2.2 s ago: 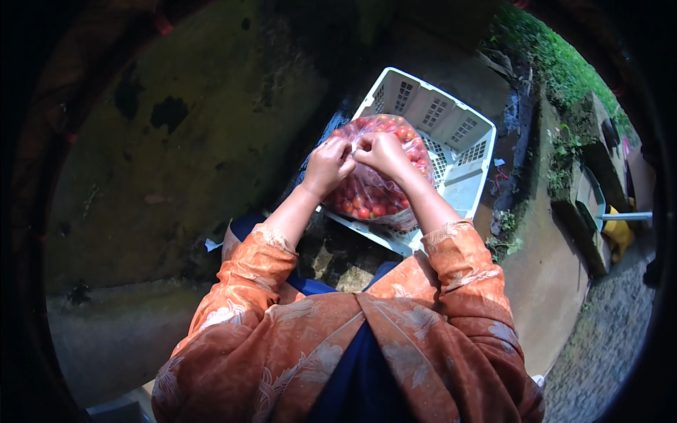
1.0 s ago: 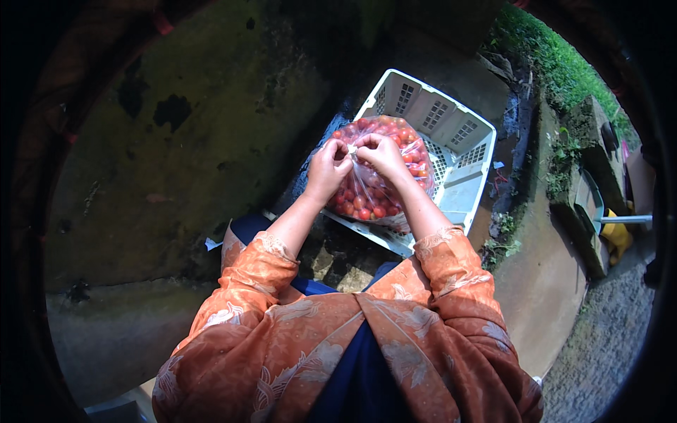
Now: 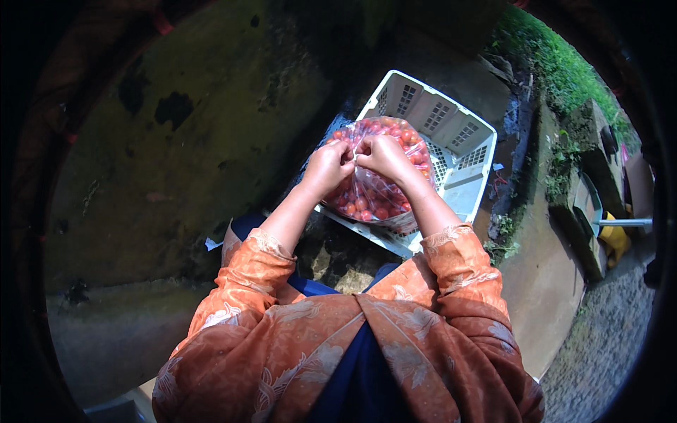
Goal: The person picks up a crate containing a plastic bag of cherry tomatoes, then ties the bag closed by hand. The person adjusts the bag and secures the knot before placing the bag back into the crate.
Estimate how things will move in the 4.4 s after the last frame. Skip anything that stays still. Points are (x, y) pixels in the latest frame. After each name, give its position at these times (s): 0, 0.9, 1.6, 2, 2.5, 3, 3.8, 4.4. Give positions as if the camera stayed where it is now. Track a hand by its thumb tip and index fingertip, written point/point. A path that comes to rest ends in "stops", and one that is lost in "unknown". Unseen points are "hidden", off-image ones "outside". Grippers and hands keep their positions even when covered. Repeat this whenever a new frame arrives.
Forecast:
clear plastic bag of cherry tomatoes: (376, 174) (376, 174) (377, 174) (378, 174) (373, 174) (376, 173) (378, 178) (405, 173)
white plastic crate: (416, 166) (416, 166) (416, 166) (416, 166) (416, 166) (416, 166) (416, 166) (418, 191)
left hand: (350, 163)/(344, 157) (352, 164)/(348, 159) (346, 154)/(347, 152) (345, 142)/(341, 125) (358, 173)/(340, 148) (328, 192)/(324, 180) (320, 138)/(336, 138) (404, 69)/(414, 79)
right hand: (356, 159)/(363, 154) (361, 157)/(364, 152) (358, 152)/(357, 150) (359, 155)/(358, 152) (374, 143)/(367, 133) (406, 137)/(411, 100) (422, 132)/(414, 143) (473, 160)/(461, 155)

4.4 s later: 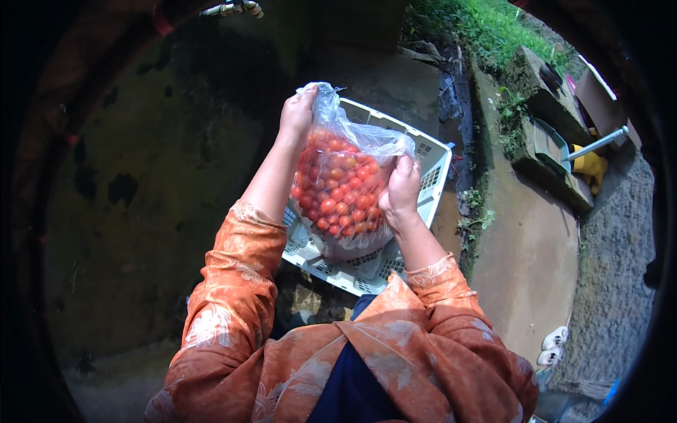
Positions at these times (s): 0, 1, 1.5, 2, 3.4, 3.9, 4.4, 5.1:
clear plastic bag of cherry tomatoes: (341, 185) (354, 191) (345, 198) (338, 198) (377, 170) (375, 186) (384, 192) (376, 196)
white plastic crate: (360, 198) (362, 200) (357, 204) (348, 203) (375, 180) stops
left hand: (312, 88)/(324, 94) (362, 162)/(364, 161) (305, 158)/(305, 150) (301, 159)/(303, 148) (313, 185)/(329, 172) (343, 182)/(331, 156) (427, 128)/(417, 128) (407, 121)/(411, 134)
right hand: (401, 149)/(387, 149) (422, 183)/(419, 170) (404, 193)/(399, 195) (399, 202)/(386, 207) (424, 114)/(422, 118) (414, 144)/(417, 140) (450, 179)/(451, 174) (425, 159)/(420, 158)

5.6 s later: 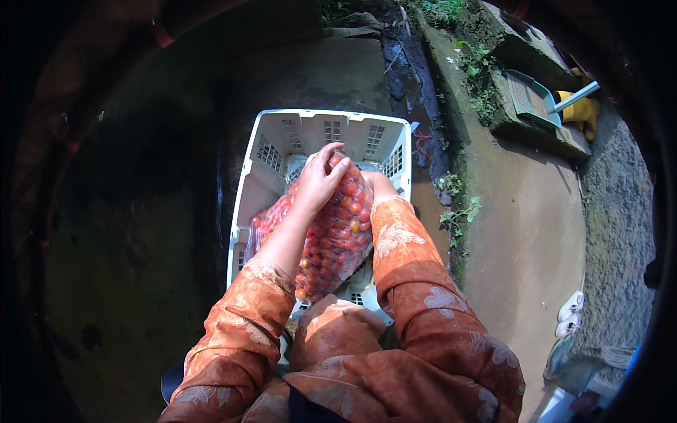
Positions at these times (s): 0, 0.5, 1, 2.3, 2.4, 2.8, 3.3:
clear plastic bag of cherry tomatoes: (323, 228) (317, 230) (321, 235) (307, 247) (300, 251) (260, 255) (268, 257)
left hand: (345, 157)/(342, 152) (339, 156)/(345, 169) (259, 197)/(277, 212) (200, 244)/(209, 271) (178, 246)/(191, 275) (73, 234)/(106, 273) (93, 283)/(124, 310)
right hand: (352, 186)/(345, 193) (354, 178)/(345, 187) (354, 169)/(357, 178) (395, 185)/(390, 193) (396, 180)/(391, 188) (368, 67)/(364, 76) (382, 158)/(360, 121)

